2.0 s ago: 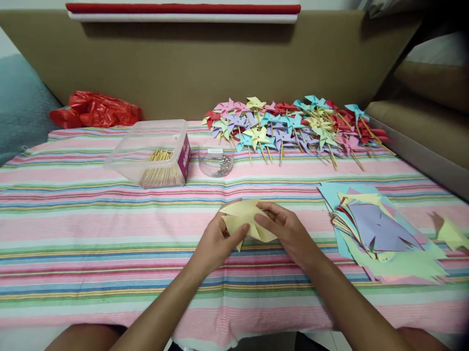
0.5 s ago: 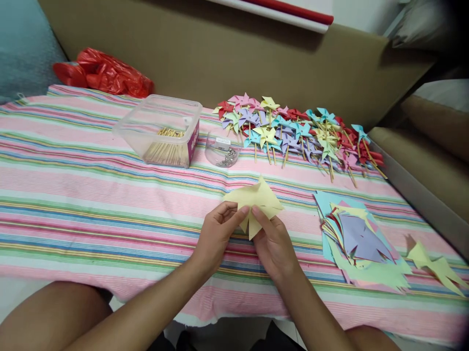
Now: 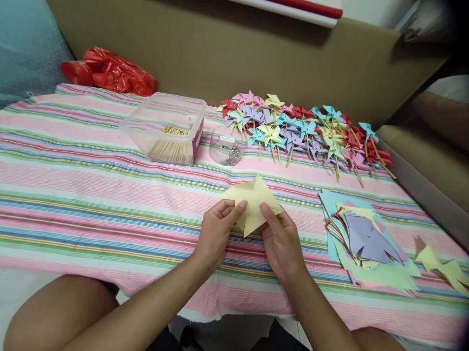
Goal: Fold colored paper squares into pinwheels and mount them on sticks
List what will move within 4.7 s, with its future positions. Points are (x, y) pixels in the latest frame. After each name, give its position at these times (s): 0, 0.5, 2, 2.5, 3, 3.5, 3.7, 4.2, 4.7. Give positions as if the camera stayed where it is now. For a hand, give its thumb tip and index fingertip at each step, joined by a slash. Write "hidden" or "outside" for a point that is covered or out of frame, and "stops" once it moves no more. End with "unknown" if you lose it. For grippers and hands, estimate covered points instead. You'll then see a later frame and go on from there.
yellow paper pinwheel: (252, 203) (242, 198) (251, 202) (250, 201) (248, 200) (257, 212) (258, 215) (268, 204) (259, 206)
left hand: (249, 202)/(245, 210) (240, 196)/(234, 206) (253, 209)/(246, 213) (249, 207)/(242, 210) (246, 201)/(239, 205) (257, 212)/(244, 202) (258, 217)/(249, 200) (262, 219)/(252, 199) (256, 207)/(254, 212)
right hand: (264, 204)/(260, 201) (261, 219)/(263, 203) (256, 212)/(259, 222) (252, 215)/(257, 219) (250, 217)/(254, 220) (264, 210)/(256, 204) (259, 218)/(255, 207) (268, 206)/(263, 201) (257, 209)/(252, 203)

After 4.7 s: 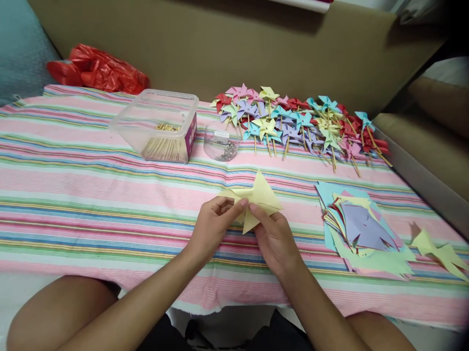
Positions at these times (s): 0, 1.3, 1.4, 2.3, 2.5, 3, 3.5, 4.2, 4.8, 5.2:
left hand: (250, 201)/(248, 206) (242, 198)/(231, 215) (244, 199)/(235, 216) (253, 206)/(245, 215) (247, 203)/(238, 216) (245, 200)/(229, 219) (253, 209)/(239, 219) (253, 209)/(250, 205) (256, 202)/(253, 205) (253, 203)/(250, 209)
right hand: (251, 203)/(247, 198) (249, 208)/(250, 214) (250, 208)/(252, 214) (252, 206)/(257, 214) (251, 207)/(254, 214) (250, 210)/(270, 190) (253, 213)/(248, 204) (258, 204)/(256, 195) (256, 203)/(250, 200) (252, 204)/(249, 202)

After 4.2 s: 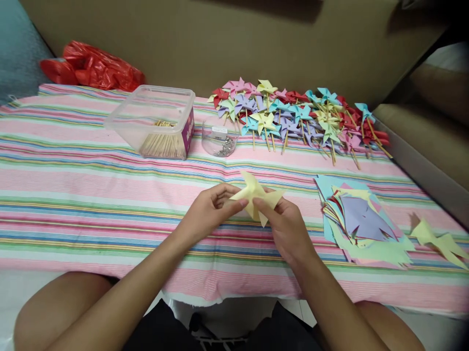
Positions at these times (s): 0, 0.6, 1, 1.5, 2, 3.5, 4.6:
yellow paper pinwheel: (256, 197) (252, 193) (250, 195) (233, 189) (237, 191) (238, 189) (180, 181)
left hand: (251, 203)/(248, 199) (253, 196)/(251, 199) (251, 197)/(248, 203) (232, 184)/(232, 196) (240, 191)/(238, 206) (236, 189)/(228, 210) (171, 171)/(190, 190)
right hand: (256, 198)/(255, 190) (254, 197)/(248, 194) (250, 198)/(247, 196) (248, 210)/(241, 203) (253, 201)/(252, 199) (270, 192)/(264, 189) (212, 142)/(215, 142)

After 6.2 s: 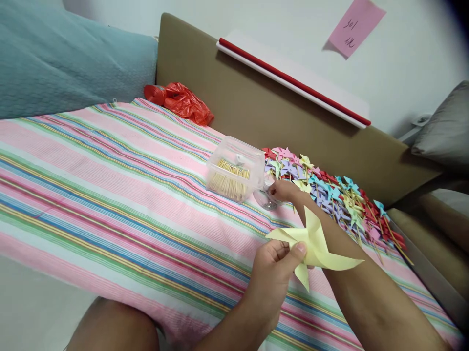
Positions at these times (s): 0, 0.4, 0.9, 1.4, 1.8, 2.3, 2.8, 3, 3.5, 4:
yellow paper pinwheel: (311, 249) (296, 239) (324, 242) (303, 247) (306, 249) (325, 264) (327, 265) (327, 265) (332, 267) (331, 270)
small metal pin: hidden hidden (323, 265) (329, 264) (334, 264) (339, 282) hidden hidden hidden hidden
left hand: (309, 241)/(310, 252) (301, 233)/(301, 243) (330, 245)/(318, 254) (309, 247)/(295, 261) (310, 250)/(290, 265) (322, 265)/(311, 281) (335, 273)/(328, 282) (333, 275)/(330, 276) (333, 279)/(333, 275) (336, 286)/(334, 280)
right hand: (268, 197)/(270, 194) (306, 213)/(307, 217) (337, 270)/(325, 255) (318, 283)/(314, 258) (344, 276)/(334, 264) (347, 284)/(349, 286) (338, 284)/(333, 284) (336, 283)/(330, 282) (336, 282)/(332, 283) (336, 284)/(334, 284)

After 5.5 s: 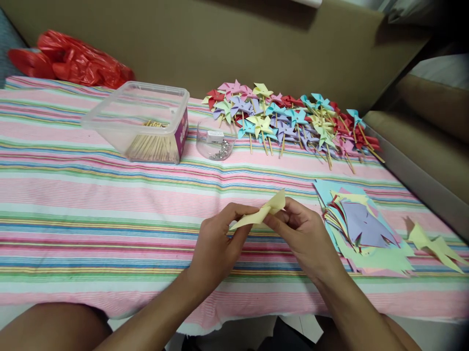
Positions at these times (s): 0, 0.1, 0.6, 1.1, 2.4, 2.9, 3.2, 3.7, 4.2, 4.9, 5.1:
yellow paper pinwheel: (261, 213) (261, 213) (259, 220) (261, 227) (276, 178) (290, 170) (289, 170) (270, 178) (290, 176) (289, 190) (261, 197)
wooden stick: hidden hidden hidden hidden hidden hidden hidden hidden (221, 198) (250, 207) hidden
left hand: (249, 221)/(260, 214) (248, 221)/(260, 214) (248, 221)/(263, 216) (251, 221)/(262, 217) (152, 133)/(151, 129) (168, 102)/(160, 95) unknown
right hand: (262, 213)/(262, 208) (263, 213)/(263, 209) (268, 213)/(265, 213) (275, 218)/(266, 217) (278, 177)/(269, 179) (296, 171)/(279, 172) (295, 168)/(278, 171) (272, 179)/(263, 182) (297, 178)/(285, 180) (297, 192)/(294, 190) (281, 193)/(284, 192)

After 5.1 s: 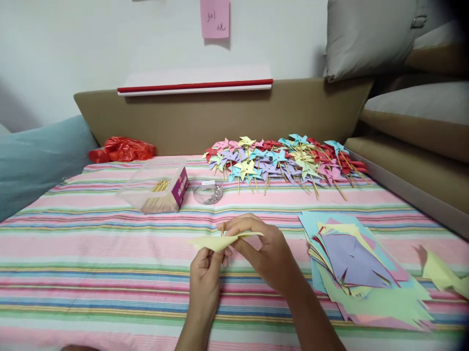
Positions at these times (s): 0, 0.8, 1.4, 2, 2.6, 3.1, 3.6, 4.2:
yellow paper pinwheel: (226, 241) (217, 247) (227, 234) (231, 229) (232, 226) (237, 219) (204, 211) (276, 158)
wooden stick: hidden hidden (220, 247) (224, 244) (227, 244) (232, 249) (216, 239) (287, 188)
small metal pin: hidden hidden hidden hidden hidden (236, 220) (204, 211) hidden
left hand: (220, 246)/(226, 250) (221, 246)/(226, 251) (222, 247)/(225, 252) (224, 246)/(227, 250) (227, 246)/(229, 248) (232, 248)/(237, 248) (218, 236)/(218, 234) (235, 240)/(238, 243)
right hand: (231, 238)/(226, 239) (234, 244)/(223, 242) (233, 233)/(230, 234) (232, 230)/(224, 216) (232, 228)/(226, 217) (245, 211)/(242, 207) (223, 243)/(222, 266) (284, 206)/(289, 208)

